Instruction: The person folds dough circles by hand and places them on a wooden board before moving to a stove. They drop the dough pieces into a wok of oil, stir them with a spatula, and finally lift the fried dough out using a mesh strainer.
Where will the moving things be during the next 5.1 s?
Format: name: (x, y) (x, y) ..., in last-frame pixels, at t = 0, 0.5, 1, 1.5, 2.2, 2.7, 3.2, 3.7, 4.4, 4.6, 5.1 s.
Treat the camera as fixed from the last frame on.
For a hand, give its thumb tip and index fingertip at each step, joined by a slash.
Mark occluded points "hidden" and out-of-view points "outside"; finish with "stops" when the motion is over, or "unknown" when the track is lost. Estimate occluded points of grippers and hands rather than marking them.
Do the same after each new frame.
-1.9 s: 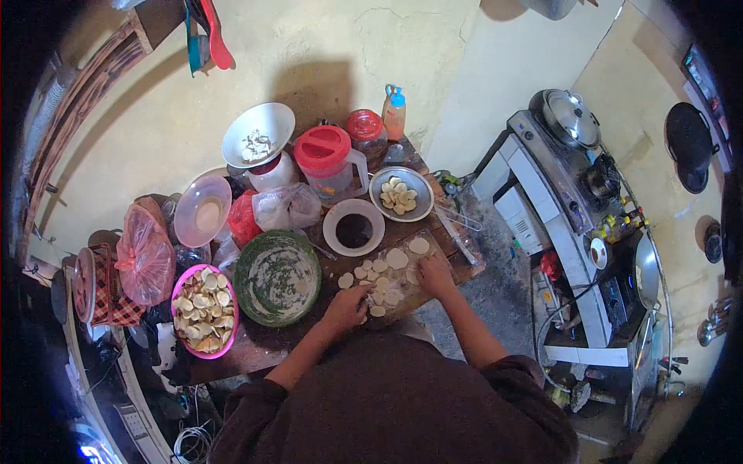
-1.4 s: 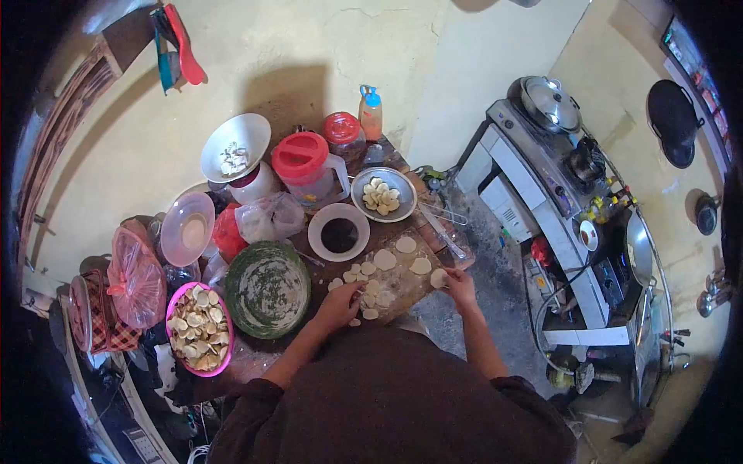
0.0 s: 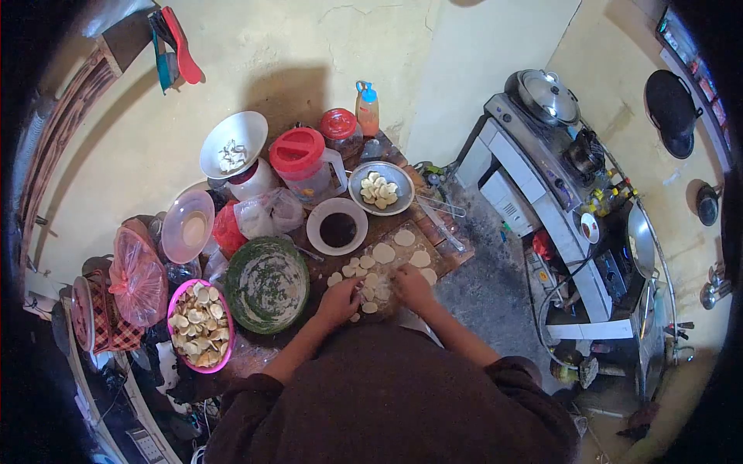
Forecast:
small pale dough piece: (383, 292) (383, 292) (393, 278) (386, 275) (382, 277) (384, 269) (381, 262) (400, 268) (408, 280) (406, 282) (396, 281)
left hand: (357, 296)/(363, 278) (353, 294)/(356, 278) (391, 281)/(389, 272) (385, 277)/(384, 272) (381, 275)/(382, 262) (381, 279)/(380, 274) (374, 263)/(378, 256) (390, 267)/(393, 258) (400, 284)/(403, 276) (402, 292)/(404, 283) (385, 295)/(384, 288)
right hand: (395, 287)/(395, 273) (386, 298)/(387, 290) (398, 280)/(395, 277) (397, 278)/(395, 273) (393, 272)/(388, 265) (393, 267)/(397, 261) (385, 271)/(385, 262) (410, 267)/(404, 265) (408, 286)/(400, 278) (409, 281)/(399, 282) (386, 293)/(378, 291)

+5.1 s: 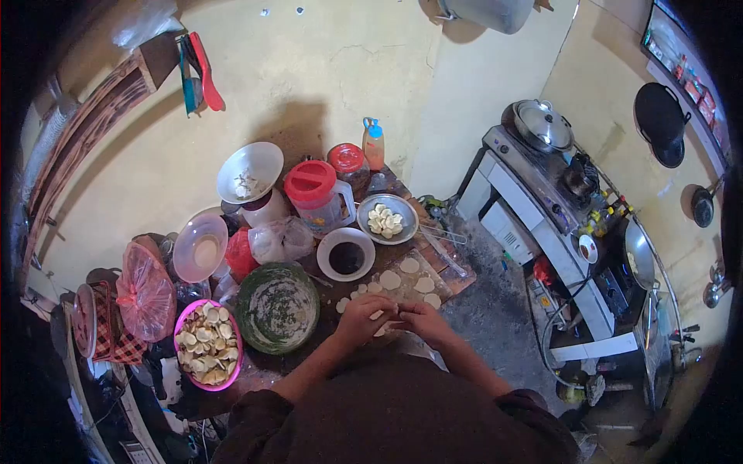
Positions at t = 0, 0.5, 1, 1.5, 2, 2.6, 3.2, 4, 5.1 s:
small pale dough piece: (405, 299) (396, 297) (396, 296) (398, 298) (389, 302) (388, 307) (413, 294) (405, 306) (405, 305)
left hand: (393, 313)/(393, 307) (394, 309)/(396, 299) (394, 299)/(393, 292) (392, 302)/(395, 297) (386, 304)/(384, 292) (379, 302)/(381, 297) (379, 302)/(378, 297) (383, 326)/(387, 309) (394, 323)/(404, 302)
right hand: (395, 313)/(386, 312) (398, 300)/(391, 296) (397, 302)/(399, 292) (400, 304)/(400, 289) (391, 305)/(391, 300) (392, 309)/(389, 295) (415, 298)/(417, 292) (412, 313)/(407, 308) (409, 318)/(410, 312)

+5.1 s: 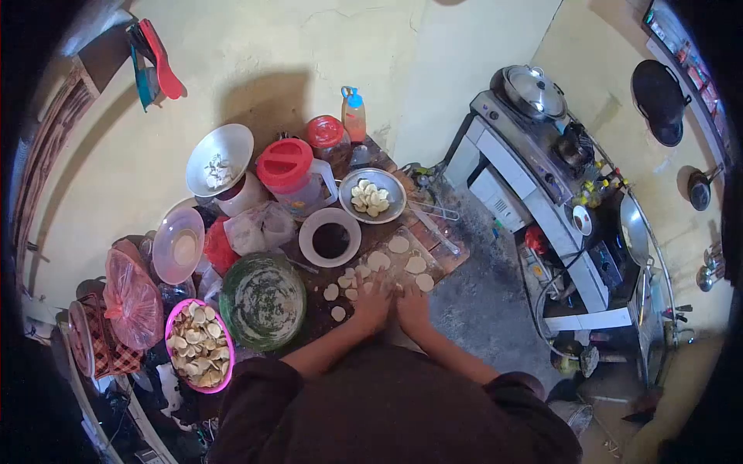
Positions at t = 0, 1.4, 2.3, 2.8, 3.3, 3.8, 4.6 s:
left hand: (386, 308)/(395, 286) (382, 303)/(390, 286) (387, 297)/(393, 284) (386, 291)/(392, 277) (364, 298)/(378, 279) stops
right hand: (401, 302)/(402, 296) (401, 294)/(401, 285) (403, 296)/(403, 288) (397, 300)/(400, 290) (391, 300)/(396, 282) (381, 308)/(394, 280) (382, 306)/(393, 279)

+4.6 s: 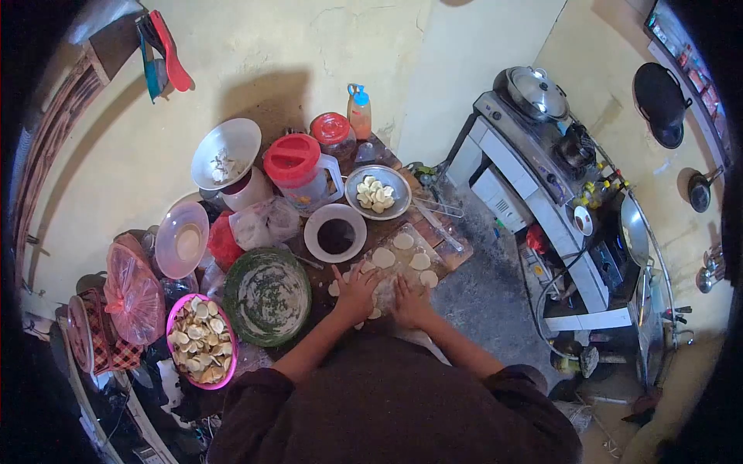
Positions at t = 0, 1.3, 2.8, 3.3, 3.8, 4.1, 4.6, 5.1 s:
left hand: (367, 297)/(383, 275) (369, 297)/(384, 278) (398, 324)/(407, 278) (395, 331)/(399, 288) (395, 327)/(404, 284) (392, 324)/(405, 281) (375, 285)/(389, 266) (372, 287)/(387, 270)
right hand: (387, 302)/(398, 275) (391, 309)/(400, 288) (424, 316)/(419, 303) (421, 321)/(416, 305) (419, 311)/(418, 302) (421, 307)/(420, 297) (388, 305)/(398, 281) unknown

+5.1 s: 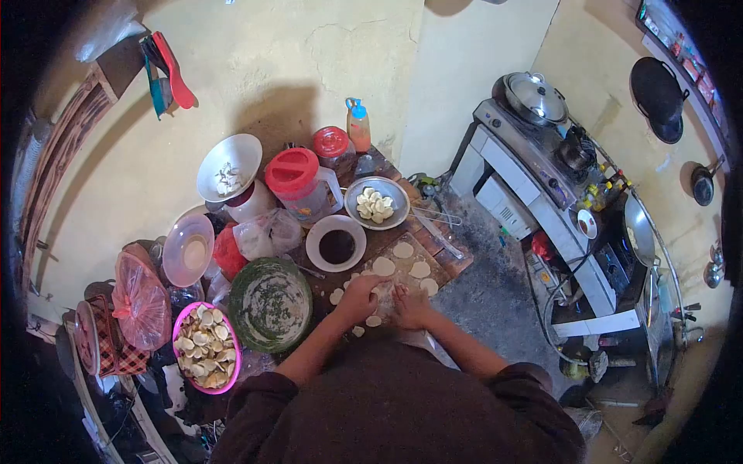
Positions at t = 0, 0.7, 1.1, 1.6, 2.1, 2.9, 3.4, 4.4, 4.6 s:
small pale dough piece: hidden hidden hidden hidden hidden (397, 302) (399, 298) (395, 284) (393, 289)
left hand: (370, 295)/(385, 278) (396, 289)/(404, 280) (402, 296)/(406, 290) (399, 292)/(403, 288) (397, 322)/(404, 303) (393, 306)/(396, 288) (397, 299)/(396, 289) (391, 288)/(385, 268) (390, 288)/(382, 266)

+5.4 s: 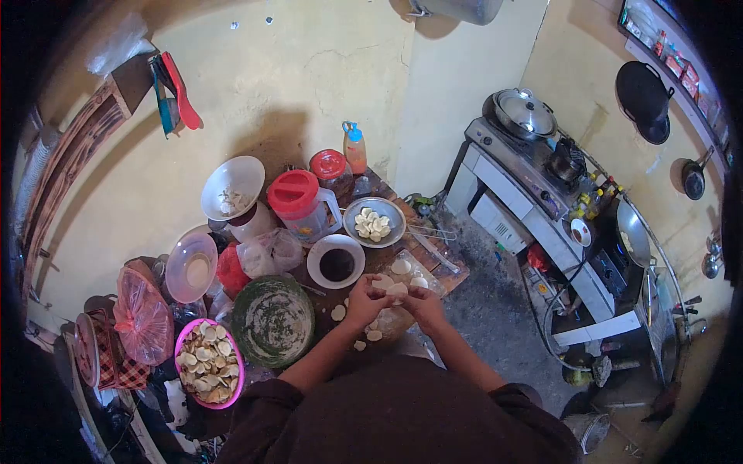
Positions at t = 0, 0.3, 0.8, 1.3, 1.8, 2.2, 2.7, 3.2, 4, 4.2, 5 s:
small pale dough piece: (396, 290) (398, 295) (401, 303) hidden hidden hidden hidden (394, 305) (398, 305) (397, 306) hidden
left hand: (392, 297)/(380, 280) (395, 296)/(386, 280) (394, 305)/(387, 289) (376, 299)/(372, 284) (370, 298)/(367, 285) (371, 299)/(369, 287) (371, 300)/(371, 291) (373, 305)/(373, 296) (376, 307)/(376, 297) (377, 309)/(378, 298) (382, 299)/(386, 291)
right hand: (403, 291)/(400, 289) (400, 299)/(400, 294) (400, 303)/(403, 304) (386, 327)/(394, 299) (385, 326)/(393, 302) (388, 323)/(398, 298) (384, 325)/(394, 300) (385, 333)/(393, 307) (383, 330)/(389, 304) (386, 332)/(393, 306) (388, 323)/(392, 298)

